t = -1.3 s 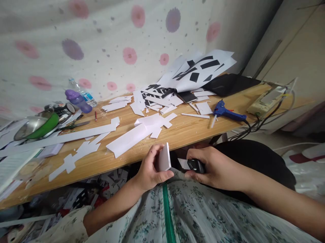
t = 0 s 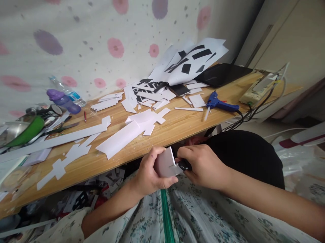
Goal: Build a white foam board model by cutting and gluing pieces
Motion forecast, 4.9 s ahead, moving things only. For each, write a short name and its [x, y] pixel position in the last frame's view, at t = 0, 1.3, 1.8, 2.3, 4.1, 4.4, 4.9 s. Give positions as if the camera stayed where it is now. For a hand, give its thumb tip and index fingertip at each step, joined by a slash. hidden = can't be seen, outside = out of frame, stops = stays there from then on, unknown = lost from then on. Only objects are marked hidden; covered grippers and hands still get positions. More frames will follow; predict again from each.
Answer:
white rectangular foam board strip: [166, 164] [169, 174] [171, 166] [178, 156] [124, 148] [148, 148] [142, 132]
black utility knife: [184, 165] outside hidden hidden [174, 104] stops
left hand: [177, 180]/[167, 154] [176, 189]/[172, 162] [171, 173]/[172, 154] [181, 165]/[178, 148] [103, 156]/[102, 156] [134, 161]/[131, 168] [156, 147]/[157, 151]
right hand: [186, 169]/[179, 164] outside unknown

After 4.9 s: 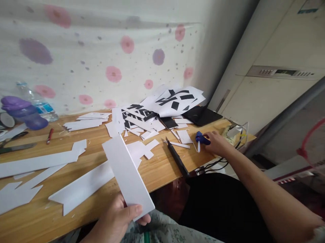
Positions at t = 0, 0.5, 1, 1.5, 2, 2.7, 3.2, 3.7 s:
white rectangular foam board strip: [127, 175] [155, 193] [153, 206] [150, 205] stops
blue hot glue gun: [204, 140] [207, 153] [190, 163] stops
left hand: [144, 202]/[143, 204] [163, 228]/[170, 228] outside outside outside outside outside outside
right hand: [209, 146]/[204, 137] [194, 170]/[189, 164] [176, 175]/[181, 178] [178, 173]/[182, 175] stops

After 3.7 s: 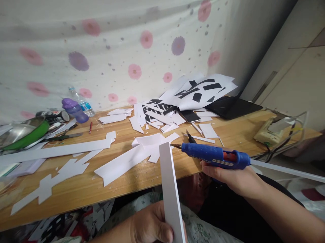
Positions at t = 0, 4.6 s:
white rectangular foam board strip: [171, 190] [159, 176]
blue hot glue gun: [216, 157] [216, 173]
left hand: [170, 239]/outside [155, 205]/[163, 215]
right hand: [201, 166]/[206, 166] [195, 177]/[196, 178]

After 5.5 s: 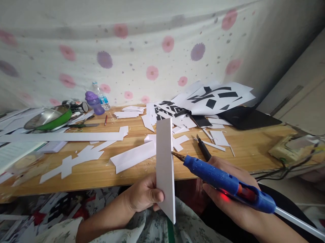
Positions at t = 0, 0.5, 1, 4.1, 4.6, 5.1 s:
white rectangular foam board strip: [165, 169] [164, 167] [162, 165] [151, 150] [150, 149] [148, 148]
left hand: [163, 196]/[165, 204] [162, 195]/[165, 202] [159, 193]/[163, 200] [150, 176]/[157, 178] [150, 176]/[156, 179] [147, 174]/[152, 178]

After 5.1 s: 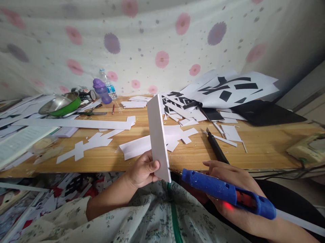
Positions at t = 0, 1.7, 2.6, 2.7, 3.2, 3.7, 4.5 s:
white rectangular foam board strip: [158, 138] [154, 134] [131, 129] [134, 133] [141, 145] [145, 144] [145, 146]
blue hot glue gun: hidden [233, 185] [262, 144] [258, 143] stops
left hand: [158, 163]/[162, 167] [155, 158]/[157, 162] [113, 145]/[111, 144] [114, 146]/[110, 147] [120, 150]/[117, 153] [119, 151]/[122, 150] [121, 153]/[124, 153]

